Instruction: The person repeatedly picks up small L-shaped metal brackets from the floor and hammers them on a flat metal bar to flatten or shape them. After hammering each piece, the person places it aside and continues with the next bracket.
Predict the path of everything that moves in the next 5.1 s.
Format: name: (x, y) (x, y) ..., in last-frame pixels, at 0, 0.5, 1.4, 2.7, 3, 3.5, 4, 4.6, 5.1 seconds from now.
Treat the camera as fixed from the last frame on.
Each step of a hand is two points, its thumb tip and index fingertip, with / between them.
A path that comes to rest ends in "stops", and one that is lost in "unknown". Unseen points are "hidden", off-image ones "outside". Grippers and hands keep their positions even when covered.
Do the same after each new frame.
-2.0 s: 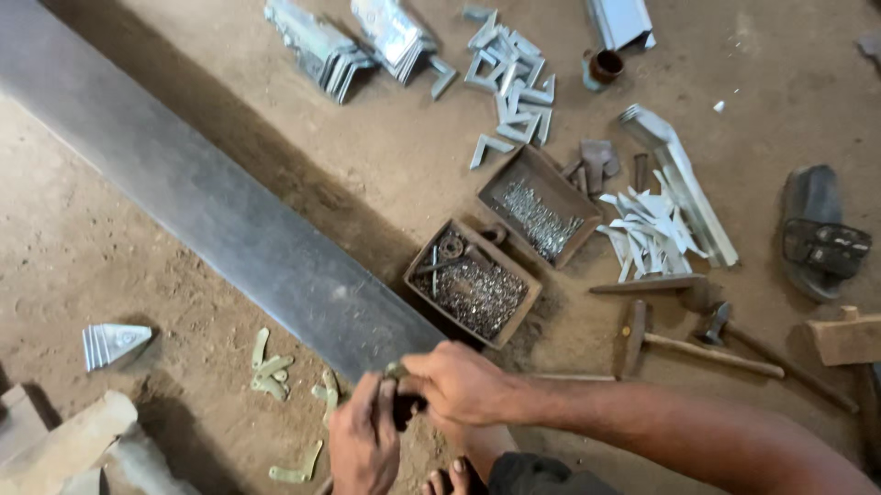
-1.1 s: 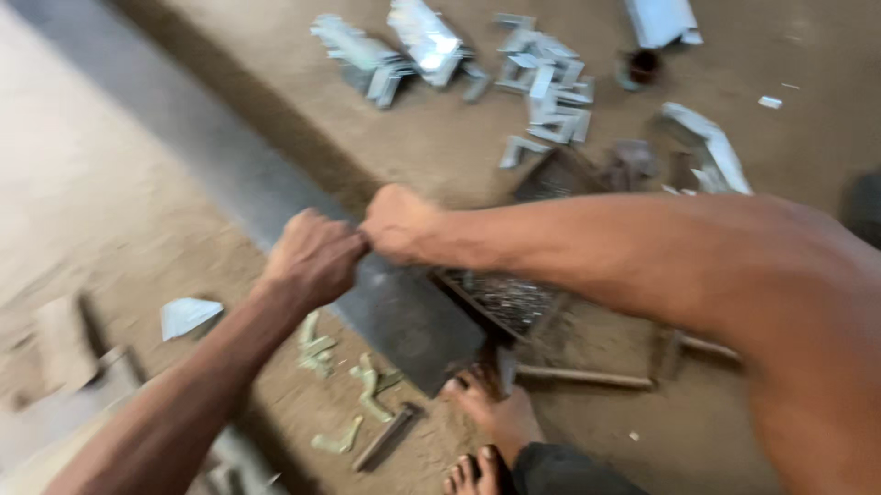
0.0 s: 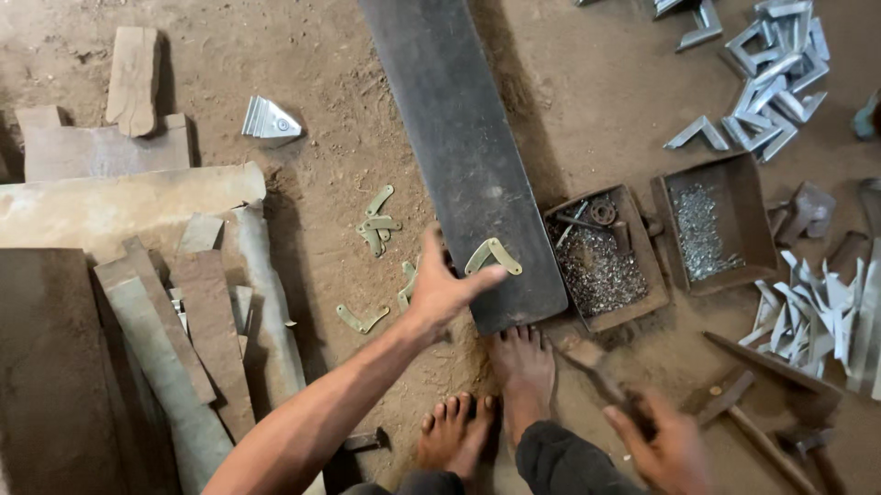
wooden-handled hammer: (606, 385) (623, 294) (624, 326) (592, 281) (583, 297) (618, 319) (599, 299) (657, 323) (585, 295)
brass L-shaped bracket: (493, 252) (484, 241) (491, 244) (491, 247) (493, 249) (496, 268) (503, 268) stops
left hand: (500, 268)/(457, 223) (509, 252)/(486, 226) (491, 228)/(482, 215) (485, 228)/(473, 213) (478, 237)/(467, 237) (486, 275)/(465, 223) (498, 270)/(488, 246) stops
right hand: (614, 412)/(628, 390) (614, 324)/(608, 328) (582, 319)/(590, 301) (558, 317)/(569, 290) (584, 337)/(594, 315) (613, 361)/(618, 356) (571, 320)/(585, 291) (569, 325)/(576, 294) (561, 335)/(566, 300)

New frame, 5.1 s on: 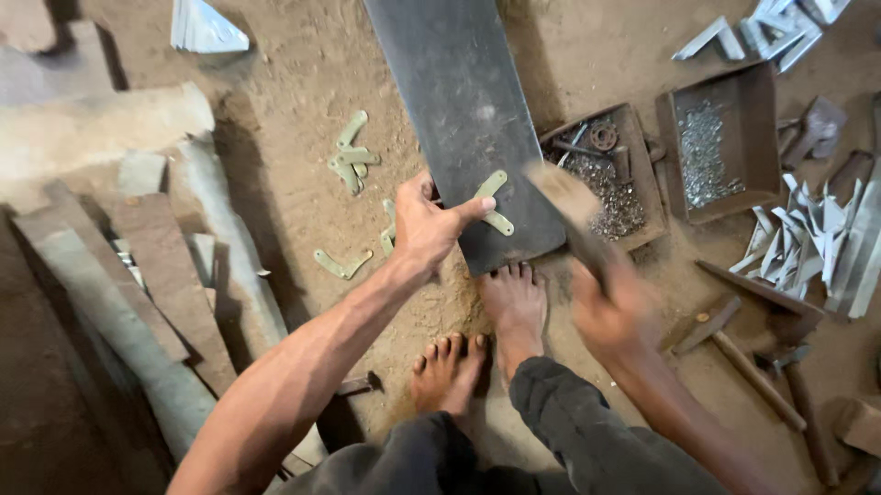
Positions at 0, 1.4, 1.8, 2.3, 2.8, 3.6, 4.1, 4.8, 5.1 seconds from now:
wooden-handled hammer: (578, 227) (561, 336) (561, 336) (561, 336) (566, 329) (580, 235) (574, 236) (568, 236) (551, 243)
brass L-shaped bracket: (491, 202) (461, 219) (463, 212) (457, 207) (463, 216) stops
left hand: (489, 204)/(478, 180) (450, 214)/(448, 215) (456, 204)/(455, 205) (446, 201)/(445, 201) (454, 208)/(455, 208) (454, 206)/(455, 206) (454, 208)/(454, 208) (453, 207)/(450, 209) (451, 209)/(449, 214)
right hand: (550, 270)/(557, 234) (595, 222)/(602, 210) (635, 212)/(620, 205) (503, 206)/(477, 181) (573, 368)/(583, 346) (606, 299)/(628, 315) (608, 309)/(626, 320) (593, 302)/(604, 306) (580, 308)/(599, 307)

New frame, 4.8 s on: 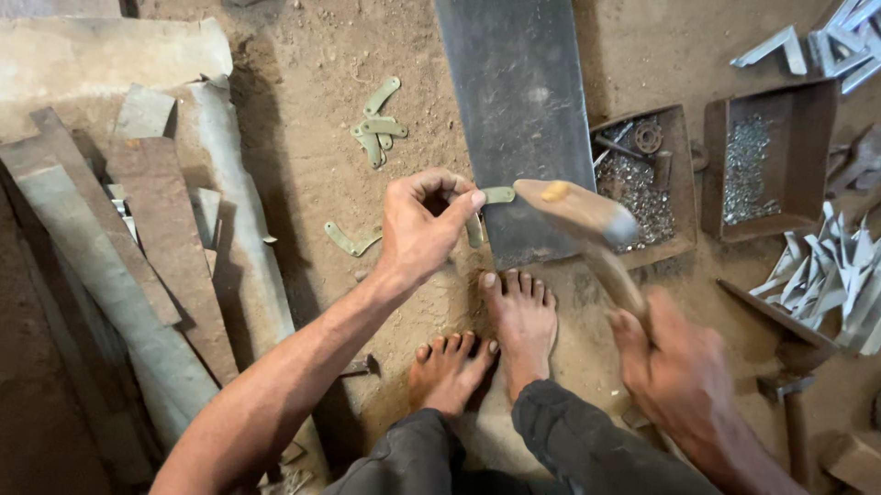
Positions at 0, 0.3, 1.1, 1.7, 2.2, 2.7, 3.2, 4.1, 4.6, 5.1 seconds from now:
wooden-handled hammer: (595, 241) (575, 245) (635, 270) (570, 326) (574, 336) (574, 336) (620, 317) (575, 239) (597, 244) (586, 245)
brass L-shaped bracket: (485, 206) (485, 207) (486, 202) (478, 212) (490, 181) (482, 205) (481, 204) (480, 202) (459, 195) (469, 197)
left hand: (477, 196)/(473, 197) (475, 197)/(471, 202) (478, 192)/(472, 197) (470, 193)/(470, 191) (480, 171)/(476, 173) (471, 193)/(474, 203) (473, 192)/(478, 200) (469, 190)/(473, 199) (445, 179)/(455, 183) (460, 184)/(466, 192)
right hand: (611, 312)/(620, 317) (596, 316)/(615, 317) (575, 305)/(584, 292) (605, 357)/(608, 350) (581, 289)/(573, 278) (575, 309)/(587, 290) (639, 384)/(659, 359) (606, 311)/(617, 308) (617, 316)/(628, 328) (609, 314)/(618, 320)

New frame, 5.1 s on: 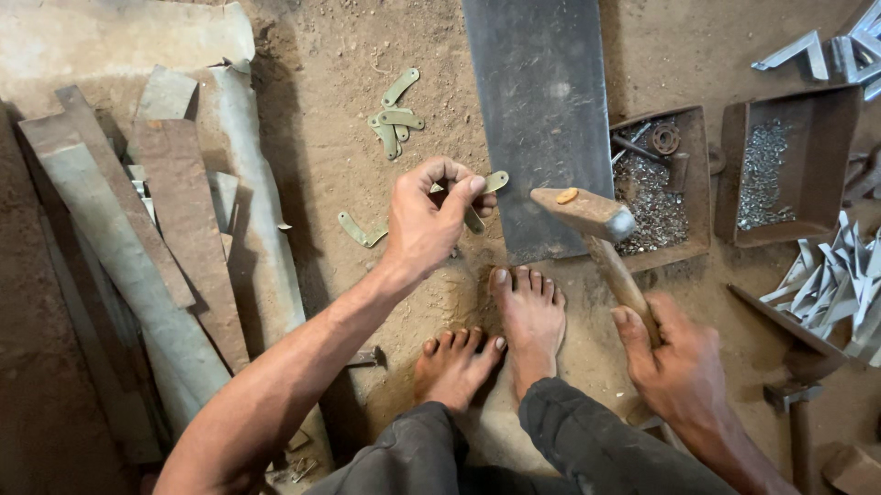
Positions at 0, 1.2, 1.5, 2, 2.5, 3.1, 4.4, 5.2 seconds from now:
wooden-handled hammer: (599, 245) (591, 243) (622, 243) (593, 262) (578, 329) (578, 329) (612, 257) (631, 269)
brass L-shaped bracket: (485, 193) (489, 190) (499, 179) (501, 176) (349, 62) (333, 69) stops
left hand: (477, 179)/(482, 187) (481, 175)/(480, 185) (490, 166)/(487, 177) (490, 168)/(485, 179) (332, 59)/(324, 24) (411, 105)/(409, 99) (492, 191)/(489, 190) (492, 192)/(486, 190)
right hand: (620, 314)/(628, 321) (606, 297)/(617, 288) (629, 307)/(645, 293) (615, 326)/(623, 324) (630, 337)/(624, 327) (598, 295)/(590, 280) (623, 319)/(632, 312) (613, 304)/(633, 289)

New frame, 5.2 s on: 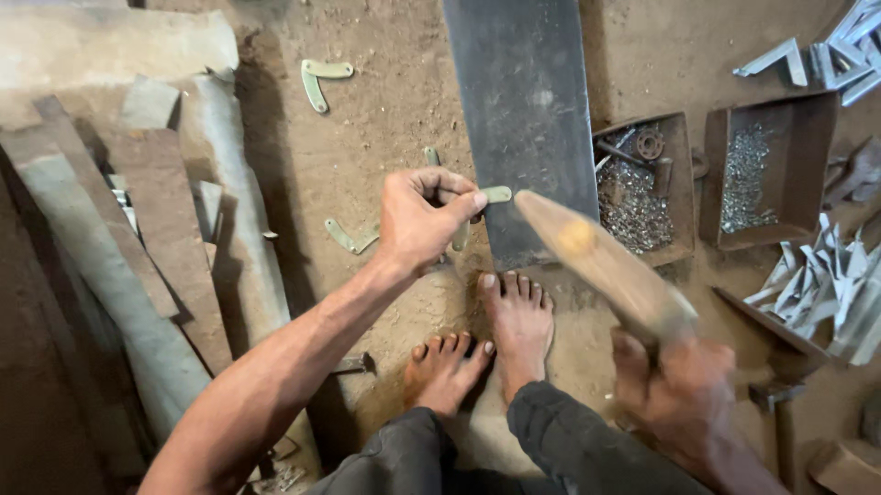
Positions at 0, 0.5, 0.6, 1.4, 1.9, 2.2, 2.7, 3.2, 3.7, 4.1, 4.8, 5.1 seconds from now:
wooden-handled hammer: (613, 275) (664, 303) (599, 258) (597, 335) (597, 335) (597, 335) (597, 325) (602, 259) (582, 253) (578, 229) (587, 301) (575, 328)
brass L-shaped bracket: (482, 203) (484, 197) (484, 199) (474, 212) (473, 170) (446, 177) (479, 198) (481, 203) (483, 203) (480, 202) (477, 191) (353, 94)
left hand: (479, 197)/(474, 196) (478, 191)/(474, 193) (480, 192)/(475, 192) (467, 237)/(482, 202) (478, 172)/(456, 163) (450, 183)/(452, 169) (474, 197)/(479, 189) (476, 200)/(479, 191) (477, 197)/(476, 193) (476, 197)/(474, 195) (468, 179)/(467, 182) (358, 115)/(353, 87)
right hand: (599, 307)/(619, 293) (505, 292)/(505, 265) (539, 290)/(547, 279) (630, 319)/(625, 325) (572, 268)/(568, 255) (521, 215)/(527, 187) (599, 373)/(611, 366) (618, 329)/(630, 330) (599, 305)/(612, 304) (604, 309)/(617, 304) (612, 353)/(629, 350) (629, 338)/(618, 330)

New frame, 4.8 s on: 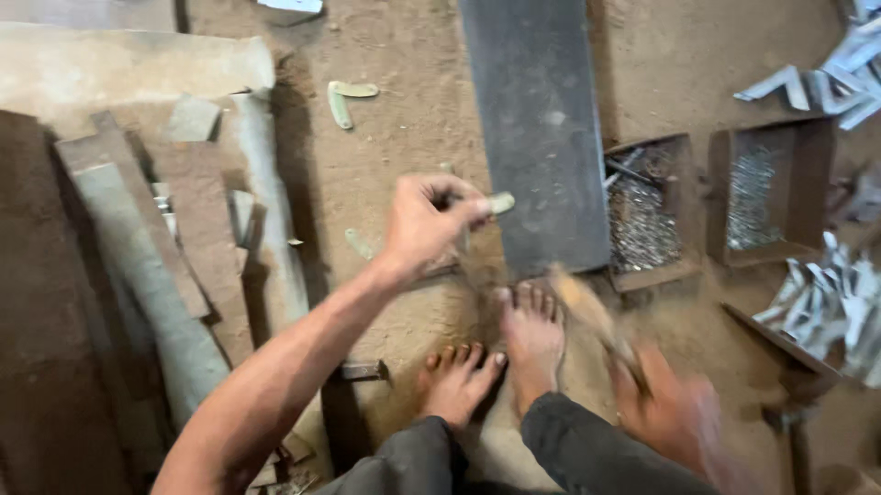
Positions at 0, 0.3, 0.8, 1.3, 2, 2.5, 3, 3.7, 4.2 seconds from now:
wooden-handled hammer: (595, 316) (583, 343) (583, 343) (583, 343) (596, 343) (607, 292) (612, 283) (584, 261) (726, 380)
brass L-shaped bracket: (490, 208) (376, 116) stops
brass L-shaped bracket: (449, 178) (449, 178) (432, 173) (500, 185) (505, 226) stops
left hand: (482, 196)/(481, 199) (380, 135)/(377, 110) (420, 196)/(422, 180) (478, 188)/(483, 187) (494, 221)/(497, 224) (495, 221)/(495, 225) (493, 220)/(490, 226) stops
right hand: (619, 368)/(637, 366) (637, 355)/(626, 347) (615, 353)/(609, 342) (528, 232)/(533, 211) (619, 415)/(624, 406) (630, 361)/(642, 350) (619, 334)/(630, 302) (613, 327)/(630, 309) (531, 304)/(542, 299)

